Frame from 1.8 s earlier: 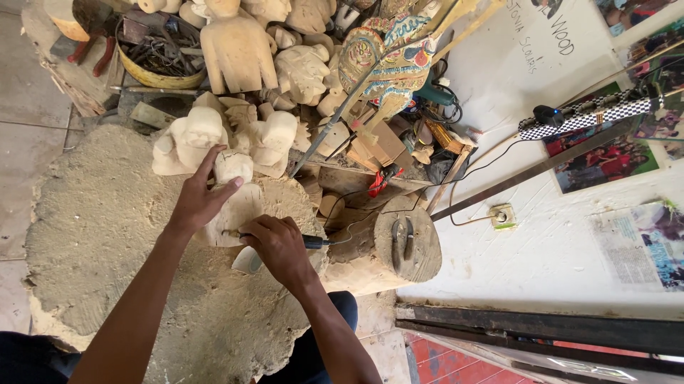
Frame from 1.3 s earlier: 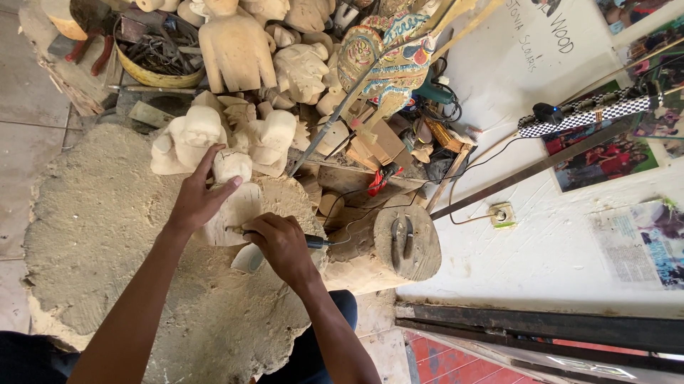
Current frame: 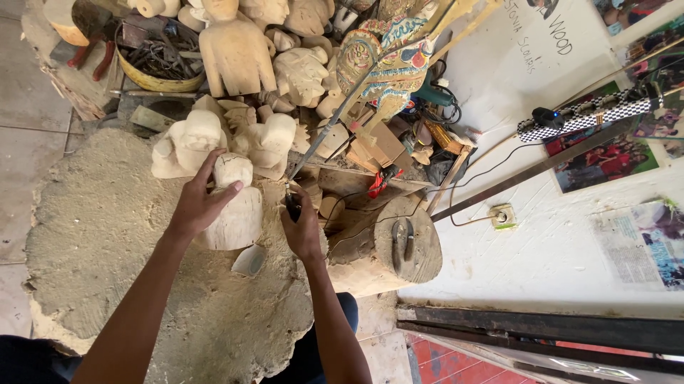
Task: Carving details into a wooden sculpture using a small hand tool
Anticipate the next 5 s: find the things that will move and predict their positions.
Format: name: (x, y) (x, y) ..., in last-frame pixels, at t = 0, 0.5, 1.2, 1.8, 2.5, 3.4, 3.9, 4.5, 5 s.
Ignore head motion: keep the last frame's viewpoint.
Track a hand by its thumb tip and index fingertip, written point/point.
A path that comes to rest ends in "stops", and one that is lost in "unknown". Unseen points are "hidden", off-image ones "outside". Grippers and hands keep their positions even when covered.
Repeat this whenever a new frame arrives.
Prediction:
pale wooden figure carving: (233, 206) (233, 206) (233, 206) (233, 206) (234, 207) (230, 221) (236, 215) stops
black corded rotary carving tool: (293, 205) (284, 208) (285, 201) (277, 201) (273, 210) (285, 198) stops
small piece of sandpaper: (249, 261) (249, 261) (249, 261) (249, 261) (249, 261) (285, 242) (250, 219) (234, 234) (242, 226)
left hand: (243, 184)/(226, 149) (243, 187)/(226, 151) (243, 186)/(226, 150) (243, 187)/(227, 150) (245, 187)/(227, 151) (222, 176)/(190, 165) (238, 214)/(216, 173) (249, 259)/(234, 192) (249, 257)/(235, 192)
right hand: (283, 211)/(292, 187) (272, 219)/(282, 194) (280, 213)/(286, 189) (288, 225)/(284, 189) (284, 229)/(275, 200) (283, 244)/(281, 241) (256, 229)/(257, 228) (236, 239)/(227, 225) (242, 232)/(233, 225)

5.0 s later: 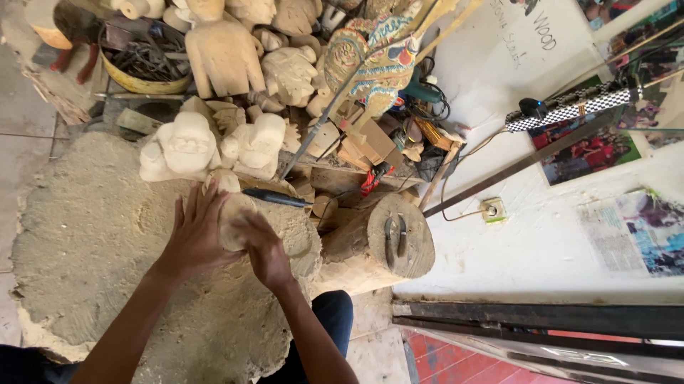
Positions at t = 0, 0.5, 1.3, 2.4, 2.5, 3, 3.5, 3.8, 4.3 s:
pale wooden figure carving: (232, 213) (235, 211) (234, 212) (230, 227) (231, 227) (238, 218) stops
small piece of sandpaper: (237, 227) (236, 230) (245, 220) (264, 219) (259, 223) (263, 224) (265, 219) (266, 216) (268, 211)
left hand: (245, 258)/(229, 193) (245, 259)/(230, 196) (244, 260)/(233, 194) (223, 263)/(210, 180) (228, 262)/(229, 179) (238, 252)/(220, 198) (241, 262)/(226, 200) (244, 258)/(224, 199) (248, 256)/(222, 202)
right hand: (237, 233)/(228, 226) (235, 244)/(225, 236) (243, 232)/(239, 224) (264, 223)/(261, 209) (262, 228)/(251, 216) (236, 243)/(228, 235) (251, 229)/(243, 221) (249, 231)/(240, 223) (237, 237)/(228, 221)

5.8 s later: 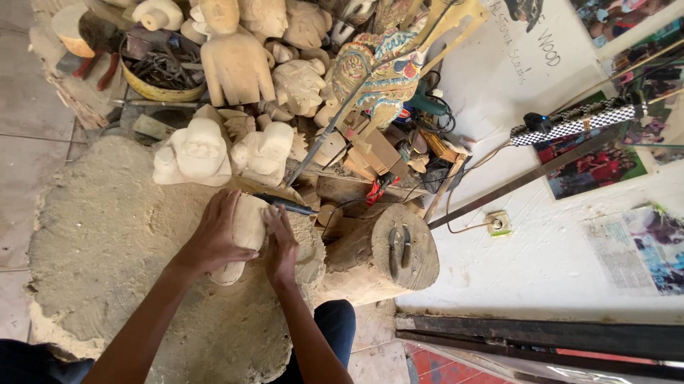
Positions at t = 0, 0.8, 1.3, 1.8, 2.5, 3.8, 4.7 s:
small piece of sandpaper: (270, 211) (273, 214) (266, 211) (266, 204) (263, 215) (257, 216) (268, 201)
right hand: (272, 224)/(262, 212) (272, 228)/(269, 210) (272, 222)/(265, 209) (268, 212)/(261, 203) (262, 227)/(254, 218) (253, 233)/(244, 226) (271, 212)/(262, 205)

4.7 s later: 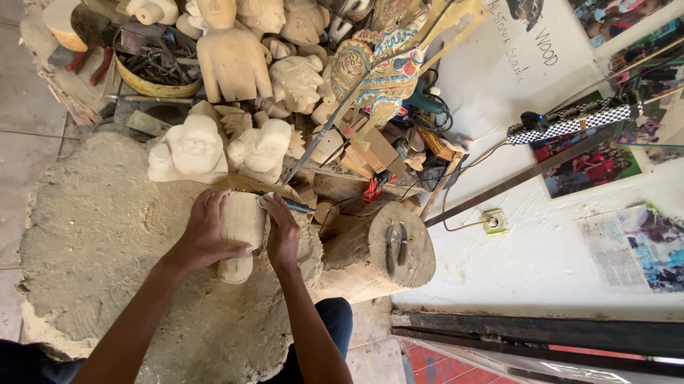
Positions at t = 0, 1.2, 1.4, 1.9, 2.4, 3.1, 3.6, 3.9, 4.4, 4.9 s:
small piece of sandpaper: (266, 199) (271, 218) (267, 214) (255, 202) (247, 208) (258, 211) (250, 206) (251, 208) (253, 211) (265, 204)
left hand: (249, 256)/(230, 192) (225, 245)/(224, 193) (229, 242)/(233, 194) (235, 198)/(247, 196) (229, 189)/(236, 196) (221, 187)/(229, 195) (220, 186)/(230, 196) (225, 187)/(235, 197) (236, 186)/(244, 196) (241, 186)/(246, 198)
right hand: (269, 210)/(260, 203) (278, 221)/(273, 209) (285, 219)/(279, 205) (253, 219)/(247, 205) (251, 225)/(242, 221) (263, 225)/(256, 213) (251, 219)/(241, 209) (260, 213)/(251, 205) (257, 224)/(245, 219) (265, 216)/(257, 209)

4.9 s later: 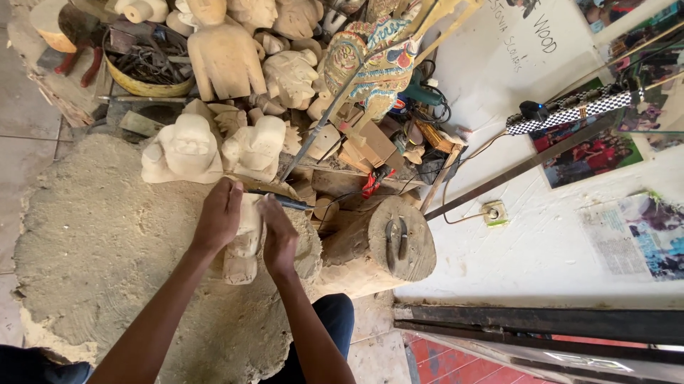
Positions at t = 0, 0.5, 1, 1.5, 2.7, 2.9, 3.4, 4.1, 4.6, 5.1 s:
pale wooden figure carving: (244, 236) (237, 233) (233, 233) (226, 233) stops
small piece of sandpaper: (263, 202) (262, 209) (256, 207) (242, 209) (250, 212) (252, 218) (251, 204) (249, 202) (255, 211) (246, 206)
left hand: (238, 184)/(243, 197) (247, 213)/(239, 187) (238, 248)/(232, 189) (239, 250)/(229, 186) (240, 259)/(234, 189) (239, 257)/(232, 187) (240, 257)/(233, 190) (244, 260)/(226, 188) (238, 257)/(220, 190) (237, 256)/(218, 190)
right hand: (263, 213)/(255, 207) (272, 220)/(263, 208) (265, 216)/(255, 205) (244, 218)/(239, 207) (247, 219)/(239, 209) (253, 227)/(245, 224) (257, 212)/(248, 207) (245, 216)/(237, 211) (253, 224)/(247, 214) (250, 220)/(236, 215)

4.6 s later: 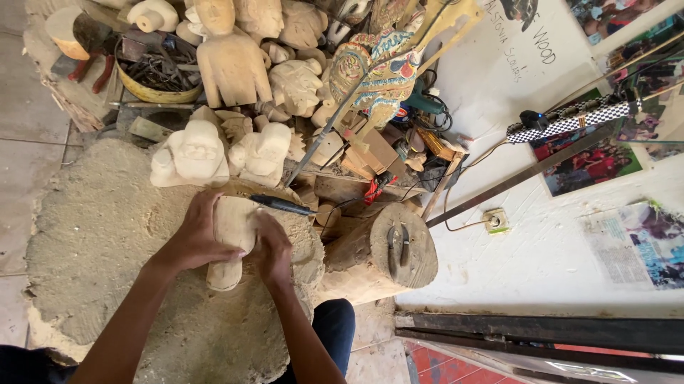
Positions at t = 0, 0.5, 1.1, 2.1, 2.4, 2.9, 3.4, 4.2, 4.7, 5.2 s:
right hand: (256, 228)/(250, 218) (253, 224)/(240, 220) (258, 230)/(255, 220) (250, 220)/(238, 216) (256, 229)/(245, 221) (251, 221)/(238, 219) (246, 230)/(240, 226) (246, 226)/(238, 220) stops

